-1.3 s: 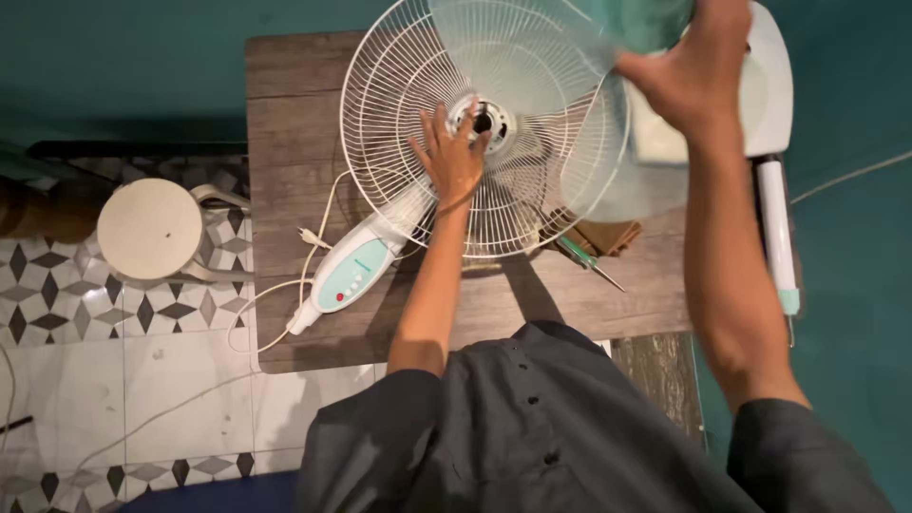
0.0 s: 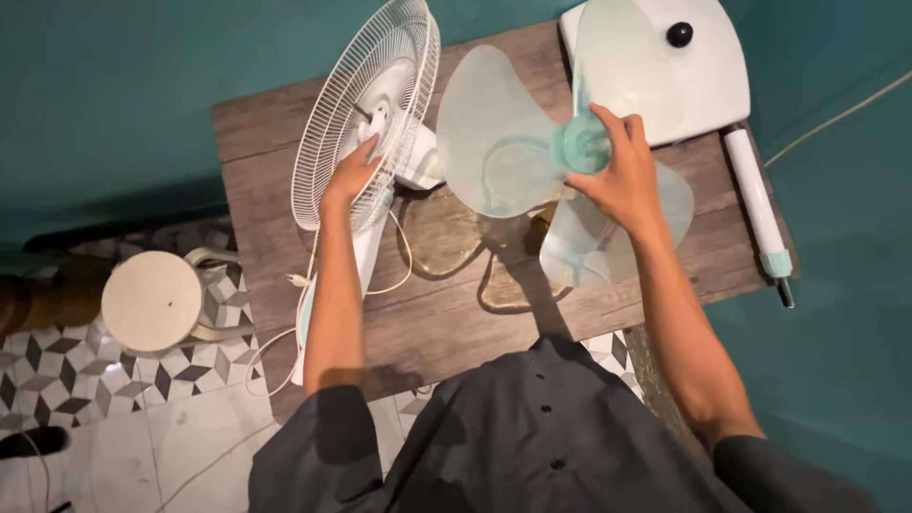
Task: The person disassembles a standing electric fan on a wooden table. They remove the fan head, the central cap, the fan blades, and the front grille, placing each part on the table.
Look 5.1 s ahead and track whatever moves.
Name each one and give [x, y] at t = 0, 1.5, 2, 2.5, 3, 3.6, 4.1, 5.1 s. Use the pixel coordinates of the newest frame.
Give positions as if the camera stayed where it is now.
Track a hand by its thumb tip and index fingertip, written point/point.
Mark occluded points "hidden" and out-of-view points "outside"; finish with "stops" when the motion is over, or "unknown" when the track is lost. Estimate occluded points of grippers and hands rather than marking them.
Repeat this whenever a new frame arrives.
translucent green fan blade: [581, 145] [705, 238] [705, 225] [699, 225] [704, 225] [721, 197] stops
white fan head with wire grille: [375, 160] [385, 138] [385, 138] [385, 138] [385, 138] [385, 138] [368, 128] [366, 126]
left hand: [381, 161]/[373, 137] [609, 224]/[615, 207] [615, 238]/[611, 219] [623, 244]/[611, 229] [615, 251]/[608, 235] [565, 174]/[562, 155] [371, 126]/[359, 97] [414, 142]/[417, 124]
right hand: [568, 180]/[593, 105] [698, 234]/[743, 244] [692, 218]/[735, 231] [686, 220]/[728, 227] [695, 224]/[738, 233] [646, 219]/[674, 204] [510, 156]/[539, 119] [433, 86]/[456, 38]

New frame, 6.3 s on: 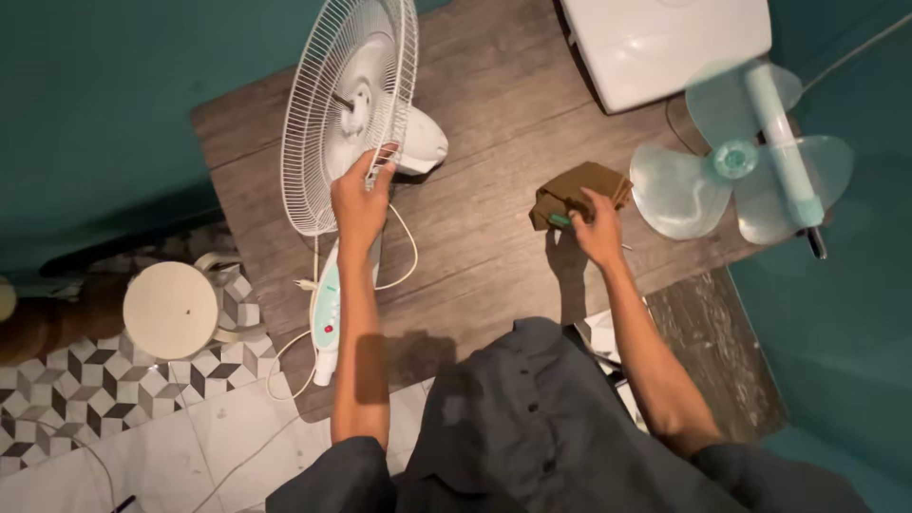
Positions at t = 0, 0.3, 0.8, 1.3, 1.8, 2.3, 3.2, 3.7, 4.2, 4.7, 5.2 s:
white fan head with wire grille: [359, 145] [349, 150] [380, 153] [380, 153] [380, 153] [380, 153] [380, 153] [380, 153] [383, 163] [400, 162] [422, 169]
folded brown cloth: [577, 192] [566, 199] [580, 193] [575, 173] [543, 4] [535, 24] stops
green-handled screwdriver: [569, 224] [569, 224] [569, 224] [590, 207] [542, 119] [520, 138] [541, 137] [540, 133] [553, 137] stops
left hand: [393, 166]/[389, 145] [378, 176]/[368, 155] [573, 228]/[570, 187] [568, 212]/[577, 194] [546, 127]/[534, 115] [532, 147]/[518, 143] [554, 168]/[542, 155] [407, 217]/[418, 217] [347, 254]/[370, 249] [370, 239]/[387, 245] [390, 245]/[359, 258]
right hand: [570, 212]/[580, 188] [589, 201]/[599, 178] [593, 199]/[599, 160] [589, 162]/[594, 145] [567, 16]/[574, 1] [569, 72]/[566, 65] [554, 153]/[559, 133] [552, 138]/[561, 115] [440, 131]/[444, 86] [444, 158]/[443, 134] [510, 184]/[514, 160]

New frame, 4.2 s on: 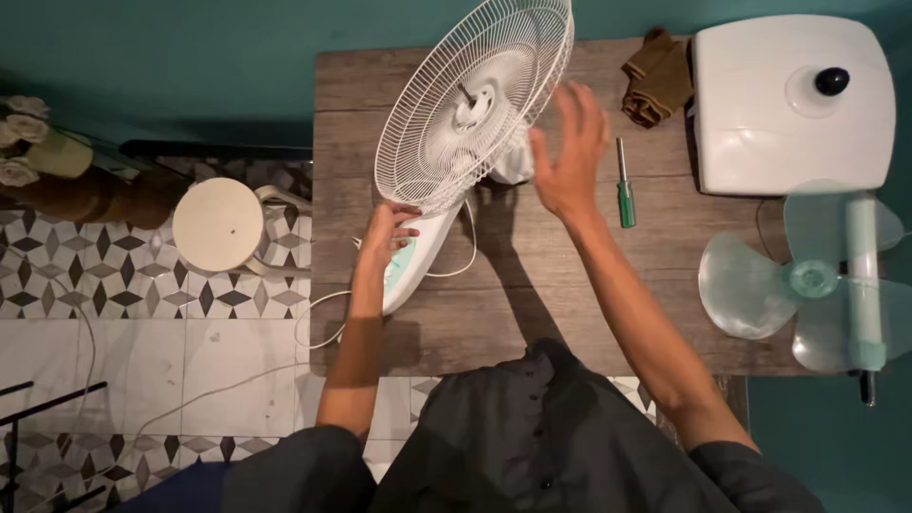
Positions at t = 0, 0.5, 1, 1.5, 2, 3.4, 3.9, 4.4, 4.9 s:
white fan head with wire grille: [463, 140] [478, 145] [496, 159] [494, 167] [511, 187] stops
white plastic ring nut: [475, 104] [475, 104] [475, 104] [475, 104] [475, 104] [524, 165] stops
left hand: [392, 204]/[414, 210] [419, 201]/[430, 213] [434, 215]/[400, 213] [434, 206]/[386, 184] [528, 190]/[507, 144] [512, 195]/[508, 143] [520, 199]/[507, 143] [522, 199]/[510, 141] [506, 194]/[508, 138]
right hand: [532, 130]/[554, 92] [523, 155]/[533, 133] [570, 206]/[584, 186] [589, 233]/[599, 216] [609, 274]/[621, 257] [506, 181]/[534, 148] [509, 185]/[531, 144] [518, 189]/[531, 144] [510, 176]/[534, 132]

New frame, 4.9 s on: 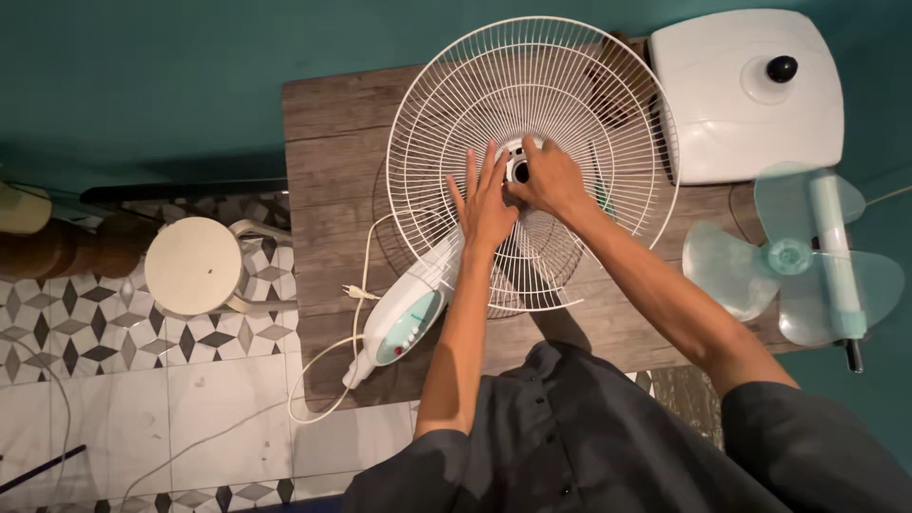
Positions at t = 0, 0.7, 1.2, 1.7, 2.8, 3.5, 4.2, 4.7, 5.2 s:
left hand: [509, 207]/[506, 151] [528, 212]/[512, 161] [519, 205]/[499, 138] [527, 203]/[502, 136] [527, 206]/[503, 139] [521, 200]/[497, 133] [516, 196]/[494, 130] [504, 202]/[500, 136] [512, 199]/[498, 136]
right hand: [511, 189]/[529, 142] [530, 205]/[513, 158] [517, 185]/[538, 145] [526, 195]/[521, 150] [527, 187]/[538, 146] [535, 199]/[513, 153] [516, 186]/[530, 141] [512, 187]/[522, 145] [523, 197]/[508, 153]

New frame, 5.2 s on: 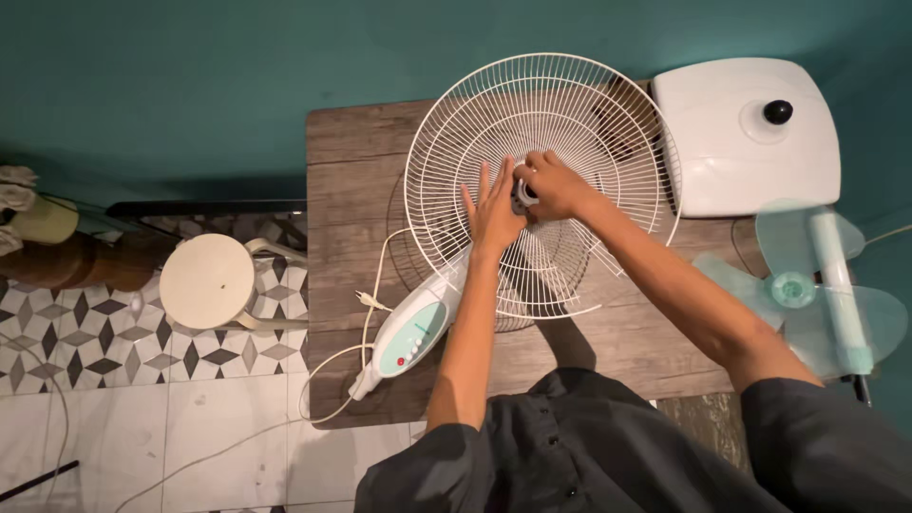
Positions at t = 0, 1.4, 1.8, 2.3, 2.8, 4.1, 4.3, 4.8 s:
right hand: [532, 216]/[518, 175] [537, 222]/[520, 176] [528, 205]/[527, 159] [524, 213]/[522, 177] [528, 200]/[537, 165] [520, 209]/[525, 168] [523, 210]/[516, 175] [518, 208]/[516, 170]

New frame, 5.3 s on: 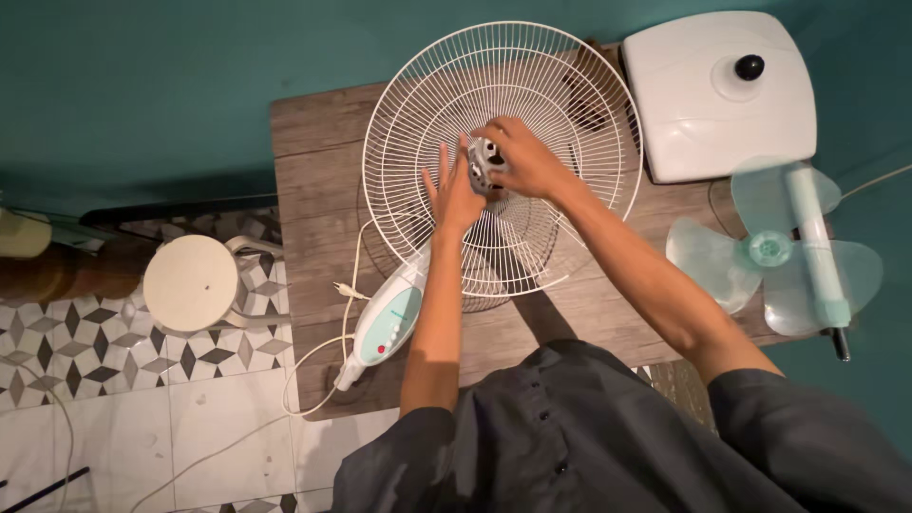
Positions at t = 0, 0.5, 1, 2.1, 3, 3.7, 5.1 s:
white fan head with wire grille: [477, 191] [475, 186] [453, 167] [435, 170] [437, 152] [440, 142] [440, 142]
white plastic ring nut: [486, 160] [553, 136] [538, 138] [495, 122] [617, 209] [669, 237] [799, 58]
left hand: [490, 193]/[460, 133] [501, 189]/[471, 143] [467, 164]/[445, 134] [432, 169]/[425, 152] [458, 163]/[452, 143] [590, 210]/[589, 171] [751, 122]/[752, 95]
right hand: [494, 180]/[475, 136] [540, 160]/[544, 106] [526, 160]/[529, 107] [482, 141]/[483, 96] [602, 217]/[625, 190] [652, 242]/[685, 223] [783, 75]/[814, 36]

